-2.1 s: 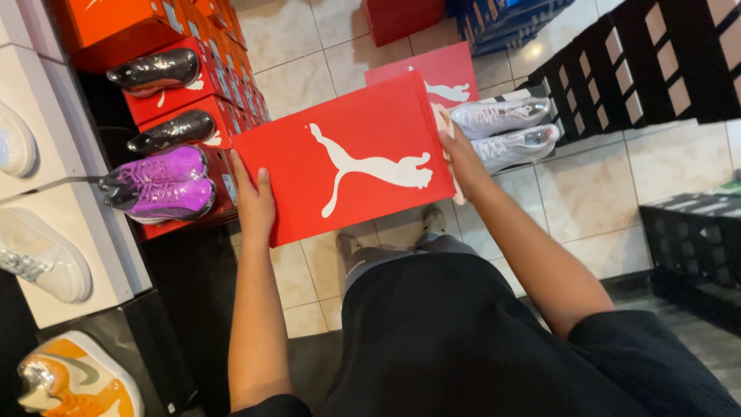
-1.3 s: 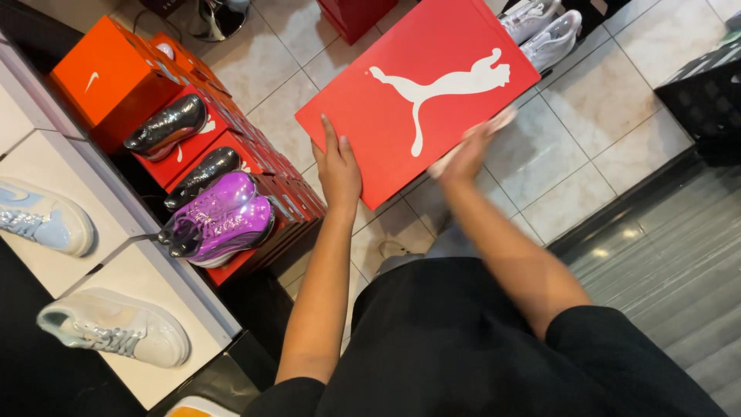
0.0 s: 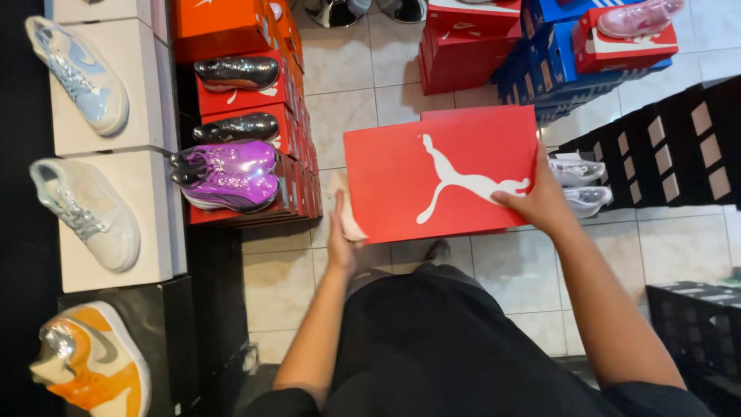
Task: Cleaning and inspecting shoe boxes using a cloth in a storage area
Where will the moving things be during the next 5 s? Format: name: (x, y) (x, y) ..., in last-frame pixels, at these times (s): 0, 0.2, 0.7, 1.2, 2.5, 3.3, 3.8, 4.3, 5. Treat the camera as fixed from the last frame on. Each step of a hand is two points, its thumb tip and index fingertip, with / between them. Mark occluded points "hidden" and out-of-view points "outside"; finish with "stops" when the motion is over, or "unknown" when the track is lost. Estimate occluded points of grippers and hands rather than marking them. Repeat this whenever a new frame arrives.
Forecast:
red Puma shoe box with white logo: (442, 174) (446, 176) (439, 174) (444, 175) (470, 219) (461, 271) (449, 241) stops
pale pink cleaning cloth: (347, 214) (339, 159) (341, 129) (496, 126) (335, 221) (445, 340) (465, 252) (439, 241) (441, 305)
left hand: (331, 205)/(337, 188) (334, 163)/(337, 147) (341, 124)/(356, 122) (499, 134)/(491, 134) (306, 259)/(307, 224) (421, 350)/(433, 307) (344, 291)/(349, 265) (352, 292)/(349, 264) (354, 292)/(354, 266)
right hand: (485, 194)/(536, 138) (488, 194)/(539, 144) (489, 190)/(539, 145) (487, 198)/(534, 153) (626, 258)/(624, 220) (539, 340)/(563, 270) (446, 287)/(441, 241) (439, 278)/(418, 240) (465, 357)/(431, 341)

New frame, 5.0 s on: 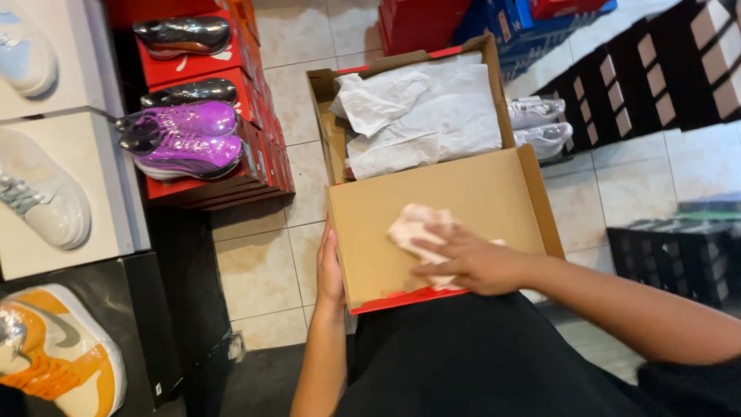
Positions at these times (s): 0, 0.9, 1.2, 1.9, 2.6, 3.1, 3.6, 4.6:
red Puma shoe box with white logo: (426, 171) (432, 167) (432, 131) (415, 122) (341, 237) (286, 281) (284, 245) (258, 220)
pale pink cleaning cloth: (424, 237) (379, 256) (432, 217) (521, 152) (475, 227) (388, 279) (342, 248) (305, 223)
left hand: (335, 231)/(333, 209) (337, 229)/(335, 206) (303, 208)/(318, 184) (321, 123)/(316, 131) (238, 287)/(228, 268) (222, 303)/(223, 308) (269, 290)/(268, 291) (266, 237)/(259, 242)
right hand: (451, 283)/(417, 273) (420, 283)/(395, 289) (682, 175)/(656, 176) (497, 130)/(486, 128) (453, 214)/(444, 215) (368, 275)/(366, 265) (328, 244)/(331, 236) (290, 217)/(294, 215)

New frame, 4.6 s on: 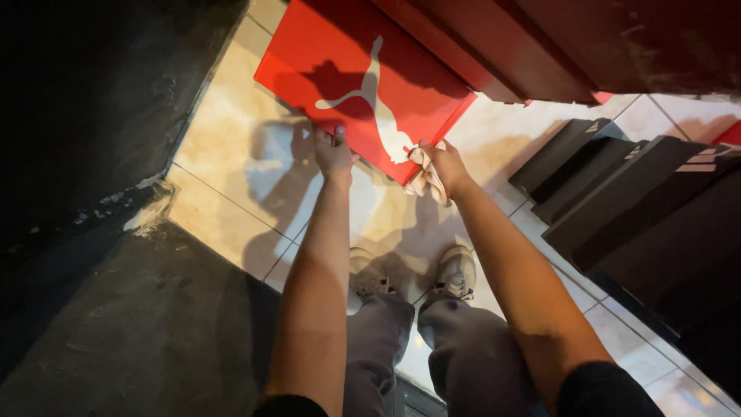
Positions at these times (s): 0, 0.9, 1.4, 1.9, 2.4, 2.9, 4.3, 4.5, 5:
red Puma shoe box with white logo: (365, 90) (368, 142) stops
pale pink cleaning cloth: (427, 174) outside hidden outside outside outside hidden hidden hidden
left hand: (344, 124)/(324, 117) outside unknown
right hand: (420, 143)/(423, 138) outside unknown

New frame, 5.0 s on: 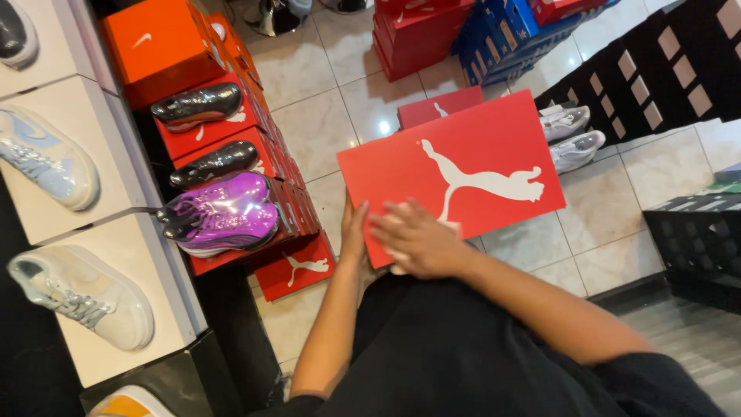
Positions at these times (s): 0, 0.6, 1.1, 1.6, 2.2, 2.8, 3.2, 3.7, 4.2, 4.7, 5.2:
red Puma shoe box with white logo: (452, 177) (456, 181) (473, 181) (480, 176) (473, 172) (466, 180) (471, 169) (458, 162) (462, 156) (471, 152) (466, 149)
pale pink cleaning cloth: (423, 241) (413, 191) (391, 157) (451, 118) (493, 82) (532, 98) (522, 133) (559, 163) (562, 185) (451, 231) (392, 270)
left hand: (365, 201)/(349, 184) (372, 204)/(355, 188) (398, 189)/(363, 177) (405, 185)/(371, 173) (399, 188)/(366, 172) (389, 188)/(364, 170) (388, 184)/(364, 167) (384, 182)/(363, 168) (384, 180)/(360, 164) stops
right hand: (390, 256)/(372, 234) (407, 214)/(399, 190) (376, 145)/(381, 137) (435, 121)/(437, 130) (491, 107)/(489, 83) (510, 123)/(520, 94) (493, 170)/(499, 134) (553, 154)/(556, 136) (566, 181)/(599, 175) (453, 227)/(474, 228) (389, 257)/(400, 240)

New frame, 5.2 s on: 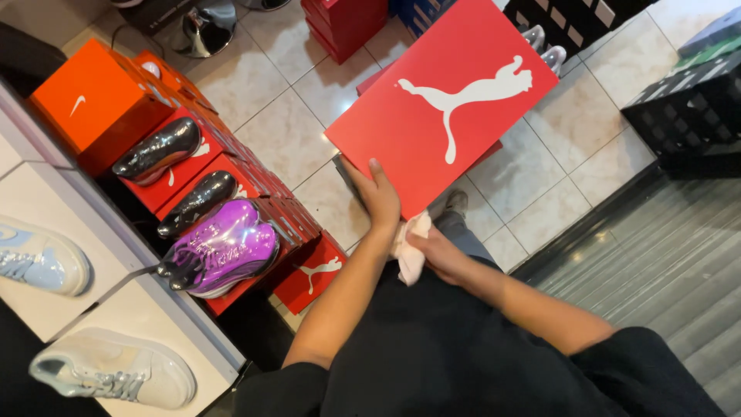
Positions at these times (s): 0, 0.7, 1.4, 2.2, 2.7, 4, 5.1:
red Puma shoe box with white logo: (442, 104) (450, 108) (461, 108) (555, 145) (511, 163) (495, 163) (505, 164)
pale pink cleaning cloth: (410, 246) (380, 213) (411, 224) (456, 236) (526, 259) (534, 132) (493, 158)
left hand: (378, 160)/(344, 154) (376, 214)/(357, 196) (405, 209)/(392, 204) (458, 266)/(440, 221) (531, 276)/(513, 244) (446, 272)/(445, 253) (454, 269)/(456, 251)
right hand: (404, 233)/(408, 215) (516, 61)/outside (507, 71)/(512, 11) outside/(676, 84) (679, 166)/(656, 135) (543, 168)/(518, 150) (495, 187)/(477, 168)

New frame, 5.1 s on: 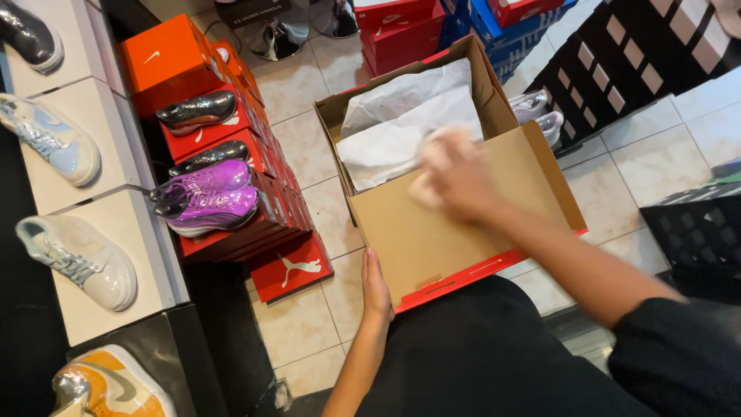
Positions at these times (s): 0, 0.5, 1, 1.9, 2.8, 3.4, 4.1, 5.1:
red Puma shoe box with white logo: (440, 170) (439, 174) (432, 163) (417, 116) (298, 301) (287, 284) (284, 267) (251, 270)
pale pink cleaning cloth: (438, 168) (496, 157) (646, 208) (527, 129) (413, 306) (344, 283) (334, 264) (358, 282)
left hand: (370, 249)/(381, 238) (368, 250)/(375, 237) (333, 255)/(344, 216) (330, 144)/(334, 147) (283, 367)/(274, 369) (270, 327)/(268, 329) (273, 297)/(278, 292) (348, 285)/(338, 268)
right hand: (434, 195)/(422, 173) (474, 175)/(469, 151) (607, 182)/(586, 209) (500, 103)/(482, 119) (391, 297)/(387, 278) (330, 280)/(331, 267) (318, 258)/(321, 247) (357, 290)/(350, 265)

